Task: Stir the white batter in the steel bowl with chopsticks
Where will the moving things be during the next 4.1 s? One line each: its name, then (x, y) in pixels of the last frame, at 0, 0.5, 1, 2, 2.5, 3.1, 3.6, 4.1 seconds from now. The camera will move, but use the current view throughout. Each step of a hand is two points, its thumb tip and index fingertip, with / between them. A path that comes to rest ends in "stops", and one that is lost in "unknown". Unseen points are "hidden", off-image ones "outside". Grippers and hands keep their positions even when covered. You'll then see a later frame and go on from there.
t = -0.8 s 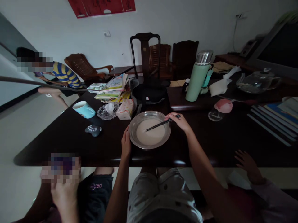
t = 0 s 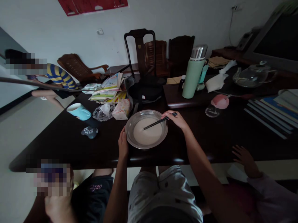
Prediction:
pair of black chopsticks: (160, 121) (165, 121) (161, 124) (167, 121) (161, 124) (166, 120) (163, 123) (162, 120)

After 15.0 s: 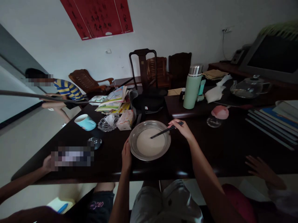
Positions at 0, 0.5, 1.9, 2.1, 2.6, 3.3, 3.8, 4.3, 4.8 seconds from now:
pair of black chopsticks: (167, 130) (167, 134) (168, 131) (163, 134) (167, 130) (166, 129) (167, 132) (162, 134) (166, 130)
left hand: (128, 142)/(130, 138) (131, 141)/(132, 136) (130, 141)/(132, 137) (100, 166)/(104, 156) (61, 196)/(73, 179) (62, 202)/(79, 181) (63, 203)/(80, 181) (65, 202)/(82, 179) (62, 205)/(79, 182)

